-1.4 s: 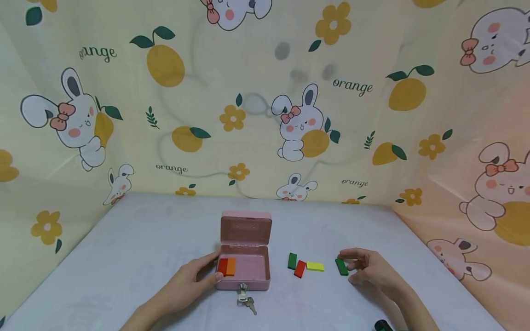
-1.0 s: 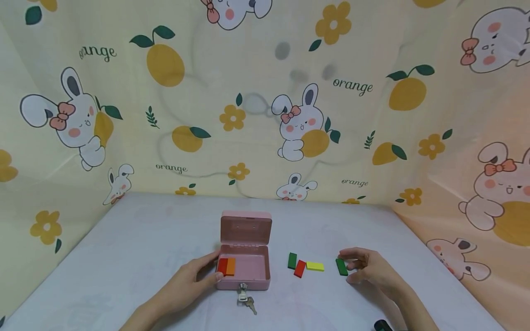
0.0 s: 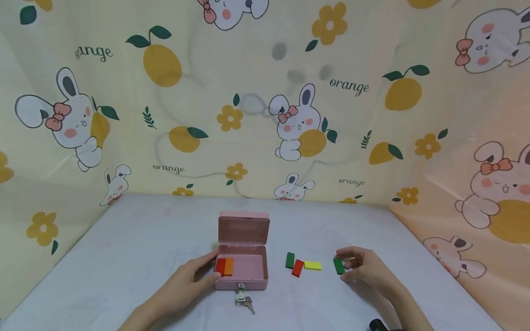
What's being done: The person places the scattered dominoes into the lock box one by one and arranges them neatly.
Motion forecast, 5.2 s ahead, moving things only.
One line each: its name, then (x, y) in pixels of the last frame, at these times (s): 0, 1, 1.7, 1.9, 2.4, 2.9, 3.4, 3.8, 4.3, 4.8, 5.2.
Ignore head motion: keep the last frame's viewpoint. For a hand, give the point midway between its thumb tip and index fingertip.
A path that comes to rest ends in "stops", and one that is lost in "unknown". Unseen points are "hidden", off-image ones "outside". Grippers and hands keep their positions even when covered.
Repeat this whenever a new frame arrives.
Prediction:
green domino: (339, 266) (340, 264) (339, 261) (336, 260) (328, 257) (307, 256) (271, 257) (248, 259) (239, 262) (237, 265) (236, 266)
right hand: (343, 266) (344, 262) (343, 259) (340, 258) (331, 255) (311, 254) (276, 257) (252, 258) (243, 261) (241, 263) (240, 265)

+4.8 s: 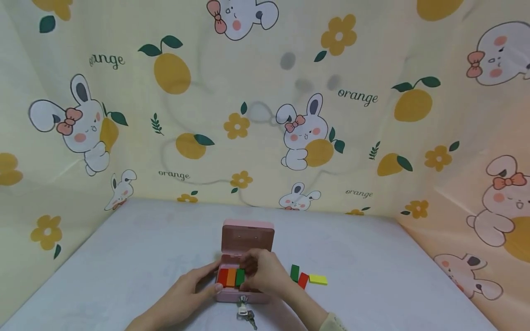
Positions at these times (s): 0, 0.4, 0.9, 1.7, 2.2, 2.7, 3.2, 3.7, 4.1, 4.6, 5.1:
right hand: (244, 274) (243, 276) (245, 274) (248, 276) (251, 278) (253, 278) (289, 272) (313, 277) (309, 279) stops

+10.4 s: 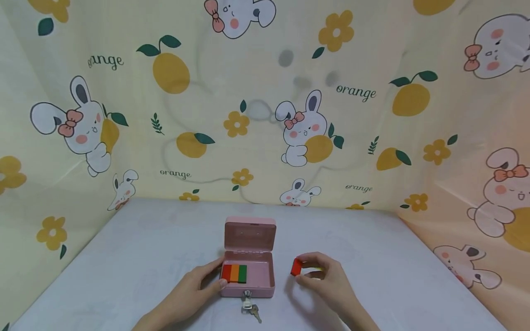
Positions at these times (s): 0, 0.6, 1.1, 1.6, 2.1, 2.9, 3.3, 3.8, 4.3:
red domino: (296, 267) (285, 269) (270, 268) (267, 267) (261, 270) (255, 273) (252, 274) stops
right hand: (300, 268) (289, 269) (275, 267) (272, 267) (265, 269) (259, 273) stops

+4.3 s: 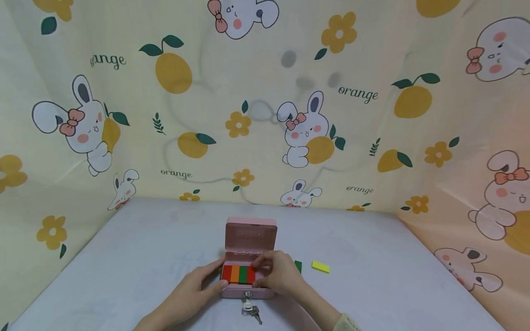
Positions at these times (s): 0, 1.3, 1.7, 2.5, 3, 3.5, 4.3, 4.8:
right hand: (257, 276) (257, 276) (257, 276) (299, 251) (307, 260) (306, 264) (302, 268) (301, 268)

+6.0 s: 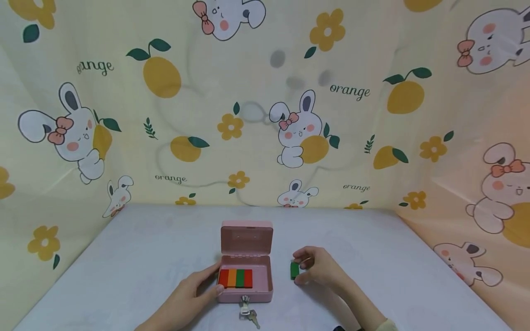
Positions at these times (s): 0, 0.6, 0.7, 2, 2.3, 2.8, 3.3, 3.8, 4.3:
green domino: (295, 270) (295, 266) (295, 265) (292, 259) (291, 258) (286, 258) (280, 261) (273, 267) (269, 271)
right hand: (298, 268) (299, 265) (299, 265) (295, 258) (293, 257) (289, 259) (284, 262) (277, 266) (273, 271)

